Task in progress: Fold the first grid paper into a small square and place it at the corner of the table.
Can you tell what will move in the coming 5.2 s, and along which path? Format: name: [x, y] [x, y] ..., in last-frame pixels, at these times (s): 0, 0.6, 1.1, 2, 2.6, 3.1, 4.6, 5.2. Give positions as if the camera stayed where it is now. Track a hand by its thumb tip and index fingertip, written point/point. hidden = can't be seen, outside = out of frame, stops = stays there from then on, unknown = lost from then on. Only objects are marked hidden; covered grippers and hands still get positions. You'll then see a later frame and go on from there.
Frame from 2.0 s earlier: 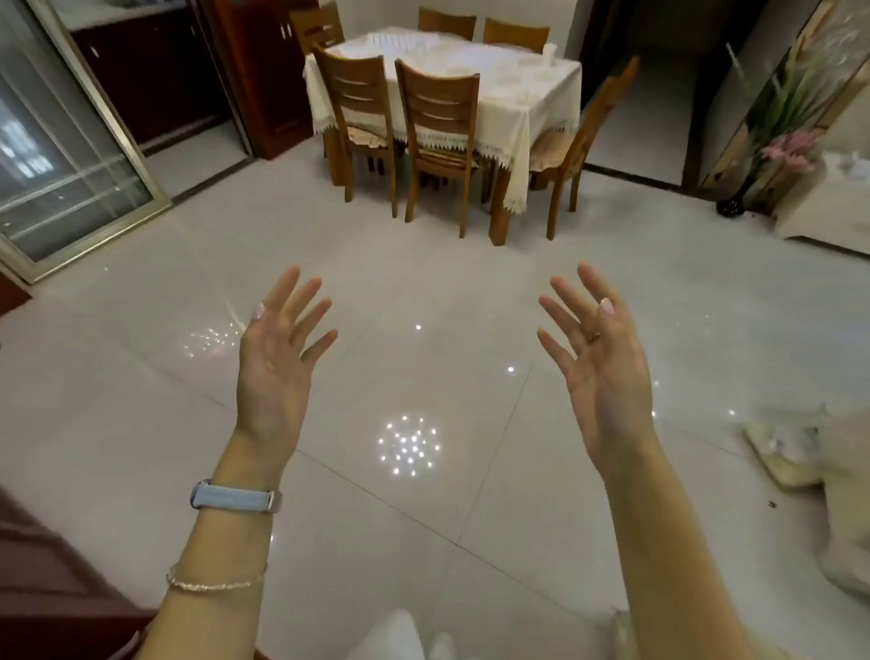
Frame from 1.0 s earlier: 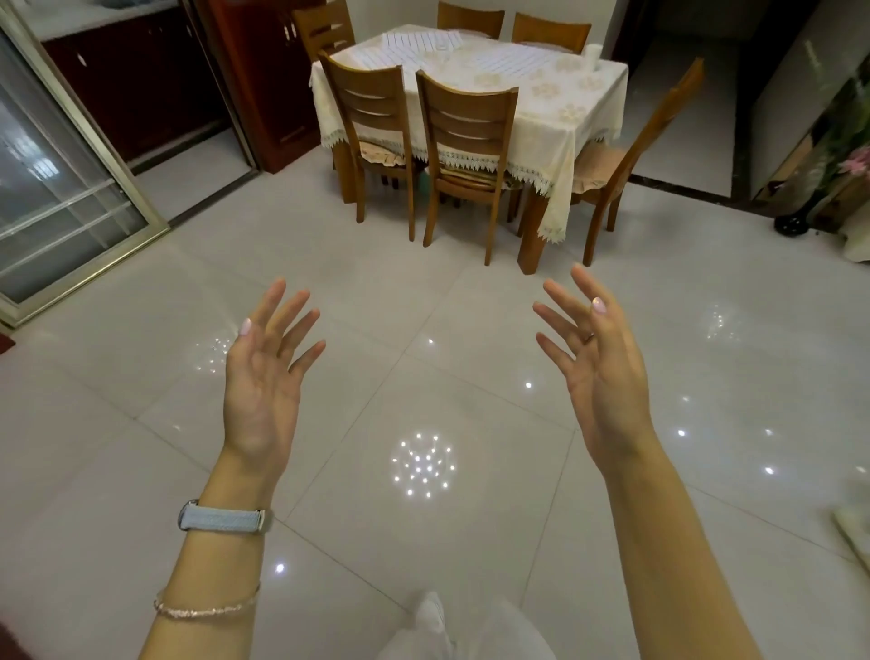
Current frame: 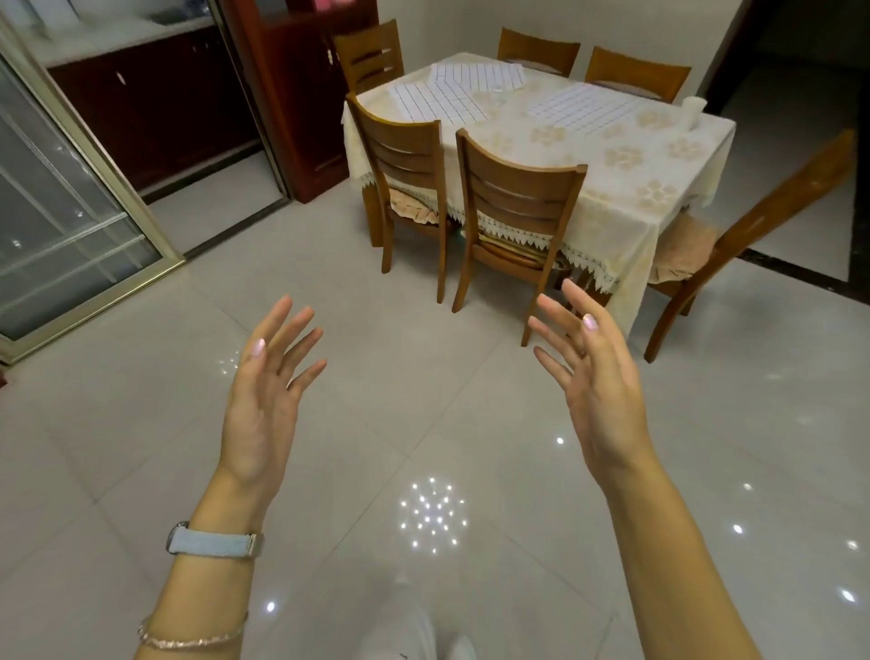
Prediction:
white grid paper: [438, 103] [438, 103] [438, 103] [438, 103] [438, 103] [438, 103] [417, 88] [418, 112]
left hand: [267, 332]/[292, 297] [292, 132]/[308, 118] [307, 83]/[317, 77] [329, 18]/[337, 15] [373, 32]/[382, 29] [407, 109]/[422, 99] [399, 59]/[400, 59] [389, 71]/[387, 75]
right hand: [584, 313]/[564, 282] [491, 115]/[480, 99] [451, 52]/[447, 48] [419, 12]/[415, 7] [419, 26]/[425, 20] [435, 94]/[436, 87] [439, 73]/[441, 77] [437, 70]/[435, 68]

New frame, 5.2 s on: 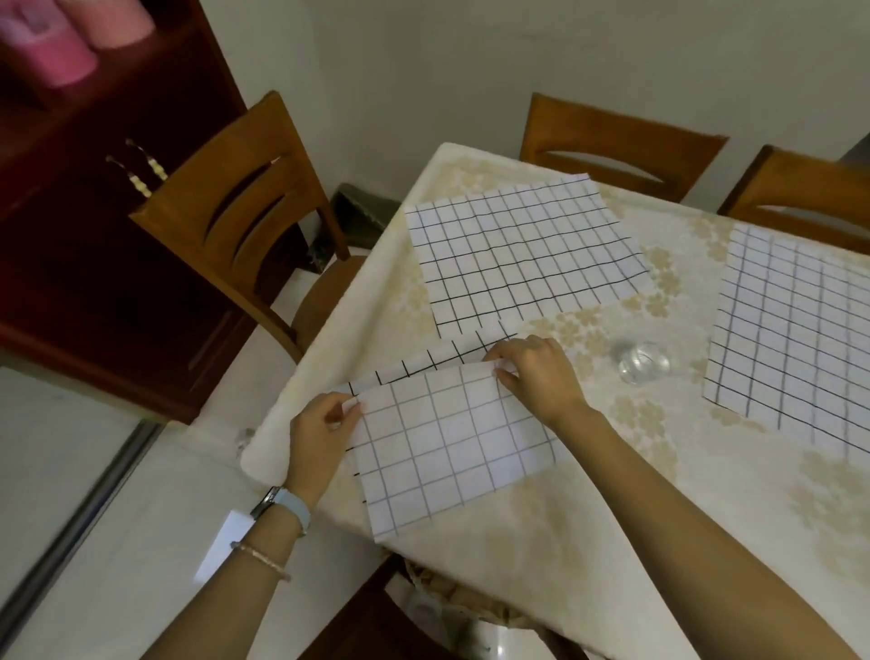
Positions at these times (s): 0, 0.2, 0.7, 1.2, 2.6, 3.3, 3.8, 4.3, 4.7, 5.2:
white grid paper: [449, 434] [437, 436] [436, 430] [439, 429] [434, 408] [444, 410] [443, 408] [464, 426] [491, 466] [496, 476]
left hand: [360, 407]/[357, 420] [345, 404]/[344, 418] [336, 383]/[332, 393] [336, 379]/[332, 388] [420, 494]/[406, 427] [356, 530]/[379, 509] [372, 505]/[378, 504] [467, 546]/[470, 544] [549, 587]/[553, 576] [530, 568]/[550, 547]
right hand: [502, 370]/[490, 360] [481, 357]/[471, 346] [473, 345]/[466, 332] [479, 339]/[478, 324] [501, 432]/[505, 395] [502, 501]/[493, 471] [491, 495]/[496, 460] [544, 466]/[547, 433] [581, 558]/[562, 512] [572, 554]/[558, 530]

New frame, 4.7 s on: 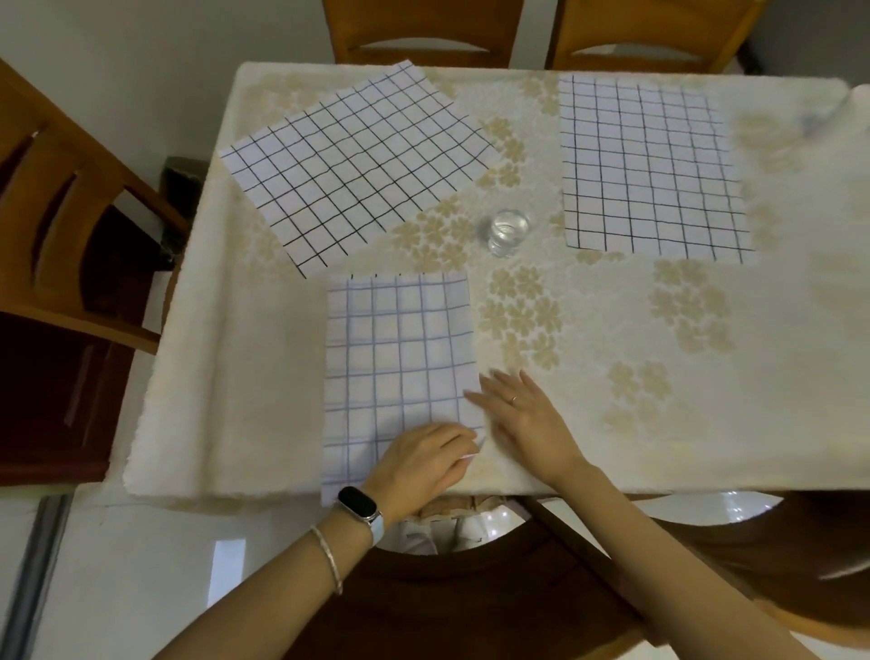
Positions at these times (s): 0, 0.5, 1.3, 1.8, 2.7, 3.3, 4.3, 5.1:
white grid paper: [400, 378] [410, 386] [410, 380] [408, 358] [404, 330] [407, 327] [404, 330] [410, 337]
left hand: [469, 457]/[474, 447] [450, 448]/[464, 423] [338, 477]/[367, 416] [328, 388]/[355, 372] [338, 336]/[329, 364] [375, 333]/[375, 314] [420, 343]/[412, 308] [468, 404]/[461, 348]
right hand: [500, 423]/[470, 390] [491, 423]/[474, 408] [491, 396]/[463, 382] [492, 354]/[470, 350] [473, 318]/[482, 341] [474, 316]/[485, 337] [442, 319]/[447, 279] [474, 348]/[486, 335]

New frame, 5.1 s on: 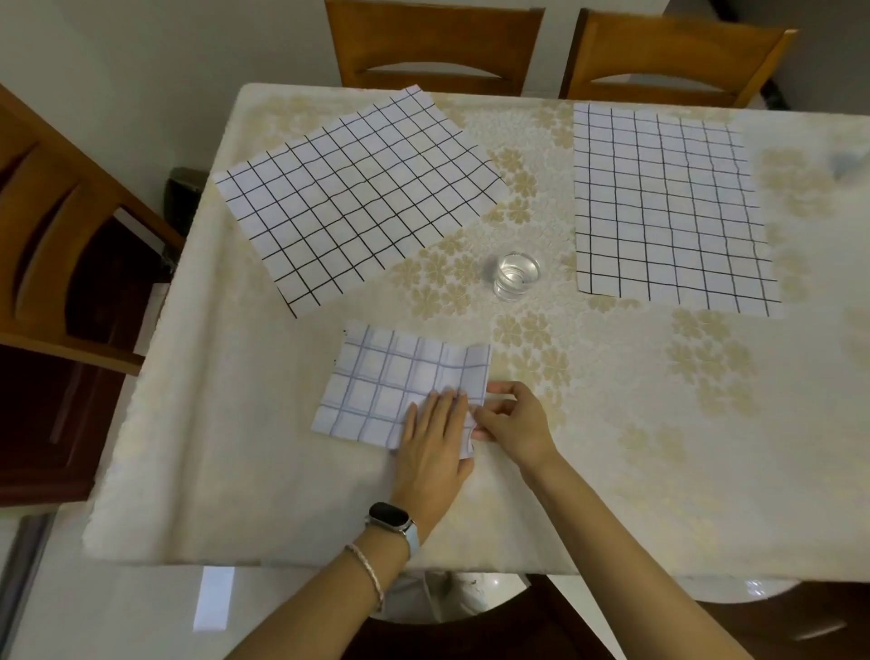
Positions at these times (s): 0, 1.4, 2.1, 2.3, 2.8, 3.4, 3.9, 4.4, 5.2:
white grid paper: [404, 389] [384, 427] [376, 422] [372, 425] [372, 430] [396, 442] [390, 435] [479, 448] outside
left hand: [465, 465]/[459, 403] [333, 448]/[335, 464] [395, 456]/[369, 413] [398, 463]/[354, 422] [386, 462]/[365, 416] [347, 435]/[332, 427] [356, 445]/[347, 450] [449, 419]/[463, 415] outside
right hand: [473, 407]/[487, 391] [437, 395]/[448, 398] [390, 432]/[376, 398] [385, 437]/[369, 398] [400, 418]/[402, 374] [443, 448]/[453, 438] [419, 434]/[410, 427] [518, 441]/[502, 423] outside

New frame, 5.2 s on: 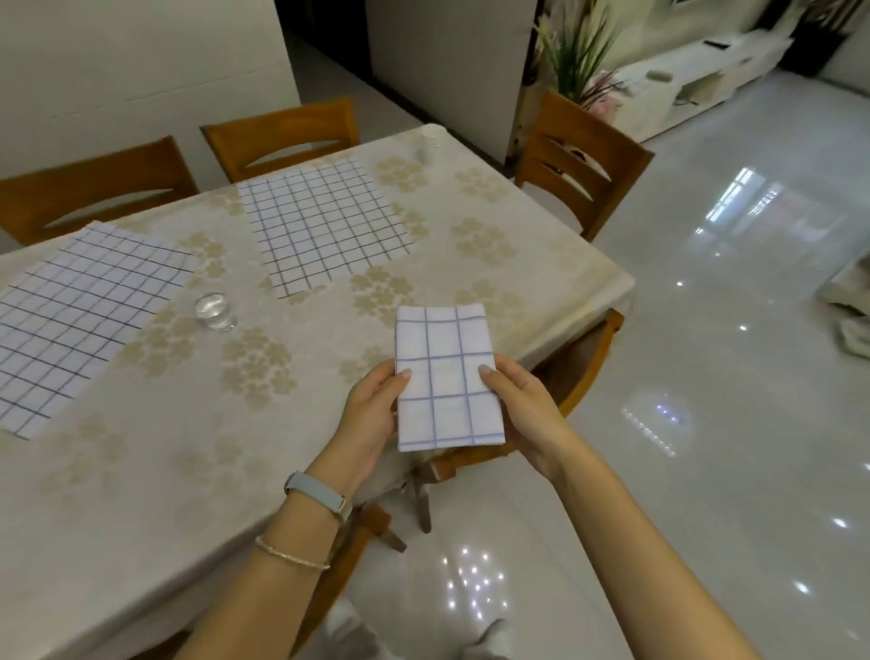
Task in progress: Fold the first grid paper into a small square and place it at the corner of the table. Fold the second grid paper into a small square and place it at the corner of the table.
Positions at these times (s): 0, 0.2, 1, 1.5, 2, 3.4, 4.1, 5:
white grid paper: [447, 377] [515, 367] [584, 285] [573, 280] [561, 293] [563, 266] [563, 266] hidden
left hand: [408, 373]/[419, 361] [492, 363]/[506, 352] [577, 257]/[585, 253] [568, 252]/[572, 247] [555, 267]/[558, 262] [455, 249]/[442, 234] [312, 650]/[276, 576] outside
right hand: [480, 367]/[468, 358] [575, 362]/[555, 357] [644, 253]/[632, 252] [624, 253]/[615, 249] [606, 267]/[597, 262] [555, 163]/[525, 172] [445, 323]/[401, 343] outside

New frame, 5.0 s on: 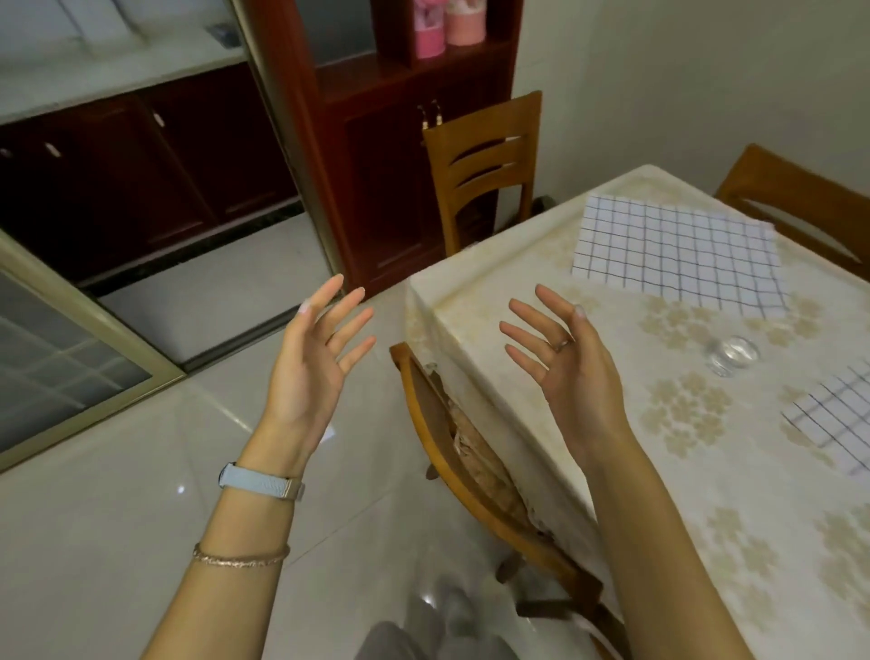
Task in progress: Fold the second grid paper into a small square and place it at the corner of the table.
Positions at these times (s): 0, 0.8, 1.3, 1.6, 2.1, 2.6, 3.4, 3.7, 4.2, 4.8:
white grid paper: [678, 253] [678, 253] [678, 253] [678, 253] [678, 253] [678, 253] [678, 253] [678, 253] [662, 254] [635, 237]
left hand: [312, 300]/[343, 280] [165, 145]/[199, 141] [257, 67]/[285, 72] [316, 30]/[341, 34] [443, 15]/[464, 23] [540, 42]/[559, 53] [577, 204]/[601, 206] [576, 238]/[598, 245] [573, 247]/[594, 255] [582, 212]/[584, 224]
right hand: [574, 307]/[538, 289] [370, 150]/[358, 146] [399, 84]/[391, 80] [438, 55]/[435, 53] [514, 64]/[520, 62] [554, 104]/[566, 101] [575, 231]/[603, 228] [560, 271]/[588, 265] [580, 270]/[585, 269] [558, 224]/[587, 233]

